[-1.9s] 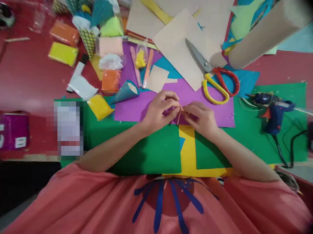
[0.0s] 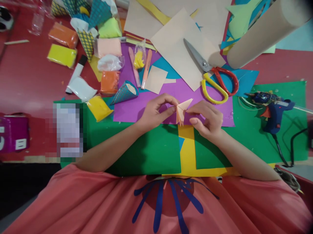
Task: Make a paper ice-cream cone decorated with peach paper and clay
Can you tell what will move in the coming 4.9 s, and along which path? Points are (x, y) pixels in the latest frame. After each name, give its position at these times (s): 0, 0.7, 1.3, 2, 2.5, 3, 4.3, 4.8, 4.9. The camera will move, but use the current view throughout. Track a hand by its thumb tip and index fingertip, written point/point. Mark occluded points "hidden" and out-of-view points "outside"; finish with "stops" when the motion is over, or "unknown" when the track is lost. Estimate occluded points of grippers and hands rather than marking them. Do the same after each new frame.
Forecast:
folded peach paper: (181, 110) (177, 113) (173, 102) (176, 105) (179, 110) (181, 112) (181, 117) (183, 116) (184, 114)
left hand: (177, 108)/(178, 107) (178, 107)/(173, 106) (167, 96)/(165, 96) (173, 99)/(169, 98) (176, 106)/(175, 106) (179, 112)/(179, 113) (181, 114)/(178, 114) (182, 112)/(176, 115) (183, 111)/(178, 111)
right hand: (187, 119)/(183, 116) (180, 119)/(172, 105) (181, 118)/(175, 107) (180, 118)/(188, 117) (183, 111)/(183, 108) (181, 112)/(181, 108) (182, 115)/(179, 115) (184, 111)/(180, 114) (183, 108)/(182, 112)

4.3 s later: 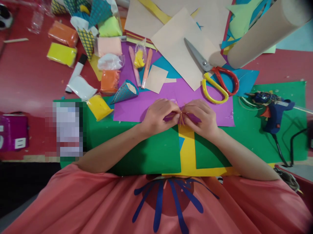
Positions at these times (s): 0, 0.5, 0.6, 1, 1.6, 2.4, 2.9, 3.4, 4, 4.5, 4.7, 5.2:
folded peach paper: (181, 116) (183, 115) (184, 114) (185, 113) (181, 115) (184, 116) (183, 118) (181, 118) (181, 115) (182, 111) (182, 108) (182, 108)
left hand: (181, 114)/(178, 114) (183, 111)/(176, 114) (183, 111)/(178, 111) (183, 113)/(183, 104) (183, 109)/(178, 106) (185, 114)/(178, 113) (185, 113)/(178, 115) (180, 108)/(175, 112) (185, 110)/(178, 113) (185, 110)/(174, 114) (182, 111)/(172, 114) (181, 110)/(169, 114)
right hand: (183, 115)/(180, 115) (184, 111)/(180, 114) (183, 108)/(182, 111) (183, 104)/(184, 109) (181, 110)/(181, 116) (182, 110)/(182, 114) (182, 112)/(182, 116) (178, 112)/(180, 115) (180, 112)/(183, 115) (179, 113)/(188, 116) (181, 110)/(185, 113) (179, 113)/(181, 112)

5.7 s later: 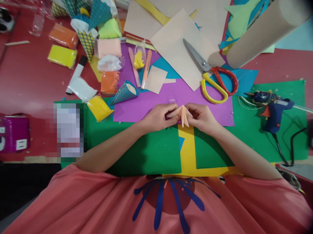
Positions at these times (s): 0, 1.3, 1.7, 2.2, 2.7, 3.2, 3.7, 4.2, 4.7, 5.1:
folded peach paper: (183, 114) (179, 123) (180, 123) (178, 115) (180, 111) (177, 103) (177, 105) (179, 108) (179, 111) (179, 111)
left hand: (180, 117)/(167, 117) (183, 115)/(175, 117) (184, 116)/(176, 118) (174, 106)/(173, 110) (182, 107)/(174, 110) (179, 105)/(171, 109) (178, 105)/(173, 108) (179, 110)/(176, 111) (177, 104)/(175, 104) (178, 106)/(179, 104)
right hand: (178, 118)/(188, 118) (178, 116)/(182, 120) (180, 114)/(183, 117) (179, 116)/(180, 118) (180, 113)/(182, 115) (188, 99)/(188, 105) (197, 93)/(194, 110) (183, 108)/(181, 101) (180, 108)/(184, 111) (181, 109)/(184, 109)

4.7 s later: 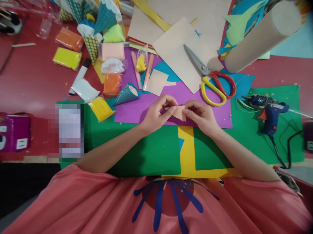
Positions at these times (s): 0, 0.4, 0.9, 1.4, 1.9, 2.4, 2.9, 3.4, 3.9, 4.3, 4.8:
folded peach paper: (179, 112) (179, 113) (180, 111) (181, 112) (180, 111) (179, 112) (177, 114) (180, 110) (182, 112) (183, 108) (187, 105)
orange pen: (149, 72) (149, 72) (149, 72) (149, 72) (149, 72) (149, 72) (149, 72) (149, 72) (149, 72) (149, 72) (155, 66)
teal paper cone: (127, 95) (127, 95) (127, 95) (127, 95) (127, 95) (127, 95) (127, 95) (127, 95) (127, 95) (115, 96) (113, 97)
orange clay packet: (112, 84) (112, 84) (112, 84) (112, 84) (112, 84) (112, 84) (112, 84) (112, 84) (112, 84) (109, 84) (105, 85)
pink pen: (136, 70) (136, 70) (136, 70) (136, 70) (136, 70) (136, 70) (136, 70) (136, 70) (136, 70) (136, 70) (132, 66)
left hand: (177, 106)/(175, 106) (178, 107)/(179, 106) (181, 115)/(185, 109) (181, 114)/(183, 114) (183, 111)/(181, 114) (181, 111)/(177, 115) (180, 112)/(176, 118) (186, 110)/(176, 117) (183, 112)/(179, 118) (153, 83)/(155, 80) (148, 78)/(147, 78)
right hand: (180, 110)/(184, 113) (182, 110)/(184, 111) (183, 112)/(184, 111) (181, 112)/(180, 112) (182, 110)/(183, 113) (179, 112)/(181, 116) (176, 117)/(182, 123) (181, 111)/(187, 121) (181, 112)/(187, 116) (182, 107)/(186, 103) (185, 105)/(192, 105)

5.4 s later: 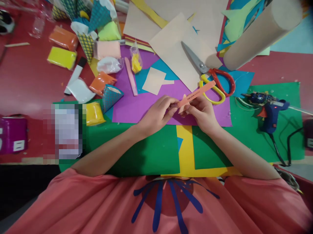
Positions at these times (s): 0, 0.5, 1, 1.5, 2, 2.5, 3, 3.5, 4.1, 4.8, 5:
folded peach paper: (183, 106) (181, 110) (178, 110) (174, 108) (174, 111) (176, 112) (175, 112) (175, 110) (175, 109) (172, 114) (174, 114)
orange pen: (196, 95) (192, 98) (188, 100) (183, 99) (180, 105) (180, 106) (180, 107) (181, 107) (184, 106) (182, 110) (181, 109)
left hand: (177, 108)/(178, 105) (180, 112)/(179, 102) (178, 106)/(182, 100) (177, 101)/(177, 99) (181, 107)/(179, 106) (182, 112)/(180, 106) (180, 112)/(179, 106) (179, 111)/(181, 106) (178, 106)/(180, 103) (179, 105)/(177, 108) (181, 110)/(177, 106)
right hand: (182, 105)/(184, 102) (182, 108)/(180, 106) (177, 111)/(178, 104) (182, 107)/(181, 107) (181, 111)/(178, 110) (181, 109)/(176, 105) (179, 112)/(178, 106) (179, 111)/(180, 104) (194, 103)/(186, 96) (178, 114)/(176, 110) (179, 110)/(177, 109)

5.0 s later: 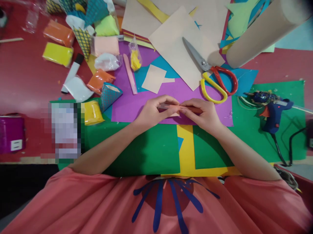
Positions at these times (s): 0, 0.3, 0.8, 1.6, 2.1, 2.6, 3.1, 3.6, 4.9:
left hand: (182, 109)/(178, 106) (179, 112)/(180, 104) (179, 109)/(179, 107) (181, 118)/(178, 107) (179, 116)/(176, 111) (181, 112)/(178, 106) (181, 113)/(176, 114) (181, 114)/(177, 112) (179, 116)/(173, 119)
right hand: (180, 109)/(177, 108) (179, 109)/(179, 106) (179, 111)/(177, 108) (180, 108)/(179, 107) (179, 110)/(179, 109) (180, 111)/(178, 110) (177, 113)/(179, 115) (179, 114)/(177, 116) (182, 116)/(176, 119)

